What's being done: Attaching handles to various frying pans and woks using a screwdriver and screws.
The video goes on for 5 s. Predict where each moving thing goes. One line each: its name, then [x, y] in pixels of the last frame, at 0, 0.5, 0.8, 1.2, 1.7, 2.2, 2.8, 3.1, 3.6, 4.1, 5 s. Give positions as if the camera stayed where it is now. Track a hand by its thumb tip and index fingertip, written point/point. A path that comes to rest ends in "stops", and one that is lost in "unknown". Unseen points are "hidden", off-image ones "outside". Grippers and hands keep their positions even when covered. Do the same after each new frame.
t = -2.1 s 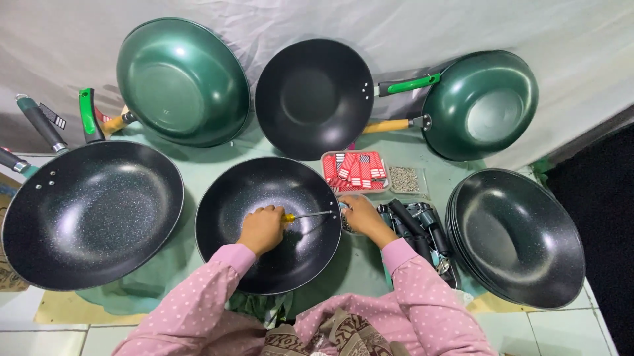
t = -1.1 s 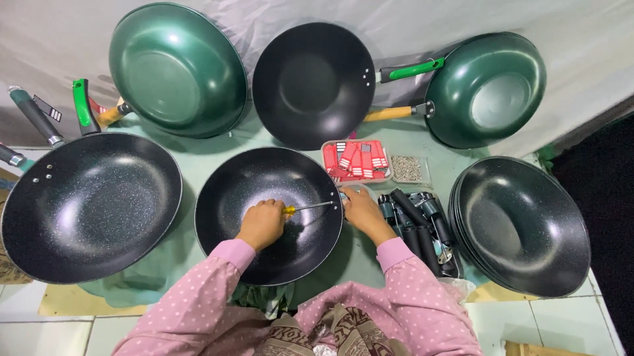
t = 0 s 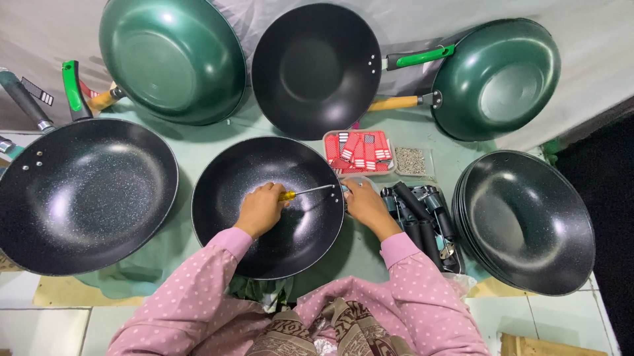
yellow-handled screwdriver: [294, 194] [295, 194] [296, 193] [295, 194] [295, 196] [295, 196] [296, 196] [296, 197] [294, 197] [301, 190] [352, 282]
left hand: [285, 204]/[283, 195] [285, 205]/[282, 195] [286, 202]/[283, 193] [285, 205]/[283, 193] [287, 206]/[283, 196] [284, 206]/[282, 196] [287, 208]/[282, 197] [287, 210]/[282, 198] [286, 209]/[282, 199] [298, 207]/[293, 195] [361, 287]/[351, 284]
right hand: [348, 194]/[343, 183] [349, 194]/[342, 183] [348, 193]/[342, 182] [348, 194]/[341, 182] [347, 193]/[341, 182] [347, 193]/[340, 183] [347, 193]/[340, 183] [347, 193]/[340, 182] [345, 195]/[344, 177] [358, 195]/[357, 169] [350, 275]/[350, 269]

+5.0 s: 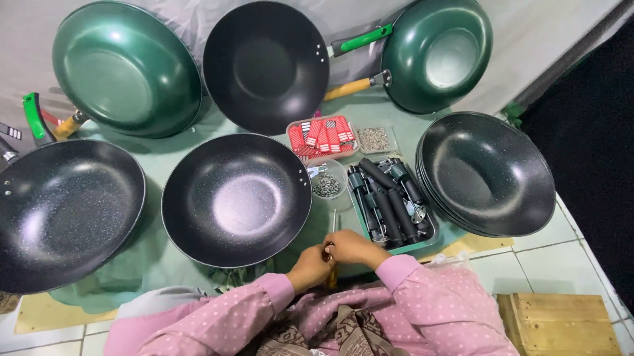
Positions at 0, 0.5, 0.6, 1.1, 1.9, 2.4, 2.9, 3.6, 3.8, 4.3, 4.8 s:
yellow-handled screwdriver: [332, 259] [347, 238] [351, 237] [336, 240] stops
black pan handle: [377, 175] [377, 175] [377, 175] [374, 167] [343, 147] [283, 179] [289, 175] [279, 169] [269, 173] [273, 181] [273, 184]
left hand: [338, 259]/[330, 259] [347, 234]/[343, 243] [350, 232]/[340, 235] [340, 230]/[337, 225] [266, 206]/[268, 200] [273, 202]/[267, 177] [281, 206]/[281, 190] [251, 190]/[250, 175] [245, 173]/[235, 151] [265, 189]/[254, 160] [268, 195]/[263, 172]
right hand: [326, 249]/[327, 246] [340, 227]/[338, 222] [340, 223]/[339, 215] [369, 169]/[371, 159] [329, 154]/[333, 132] [268, 192]/[263, 162] [278, 186]/[279, 155] [280, 177]/[285, 152] [273, 195]/[272, 170] [257, 201]/[258, 188] [267, 195]/[258, 184]

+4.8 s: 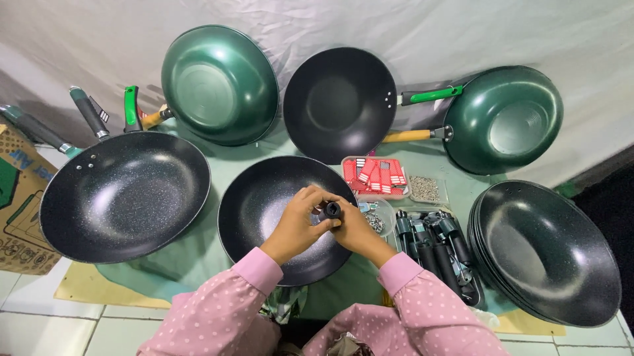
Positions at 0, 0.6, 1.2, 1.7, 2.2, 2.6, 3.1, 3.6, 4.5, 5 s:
black pan handle: [331, 213] [328, 213] [323, 220] [383, 191] [406, 203] [408, 204] [409, 201] [410, 201] [398, 202] [403, 201]
left hand: [338, 223]/[339, 200] [335, 215]/[329, 196] [333, 214]/[319, 198] [331, 216]/[322, 200] [367, 223]/[369, 201] [376, 215]/[371, 202] [370, 213]/[368, 203] [378, 211]/[374, 201] [369, 213]/[367, 200] [376, 212]/[373, 200]
right hand: [328, 222]/[321, 209] [317, 232]/[314, 213] [311, 232]/[316, 217] [367, 200]/[376, 182] [399, 209]/[402, 196] [401, 211]/[400, 197] [401, 207]/[398, 192] [401, 210]/[398, 194] [393, 210]/[384, 195] [399, 209]/[391, 195]

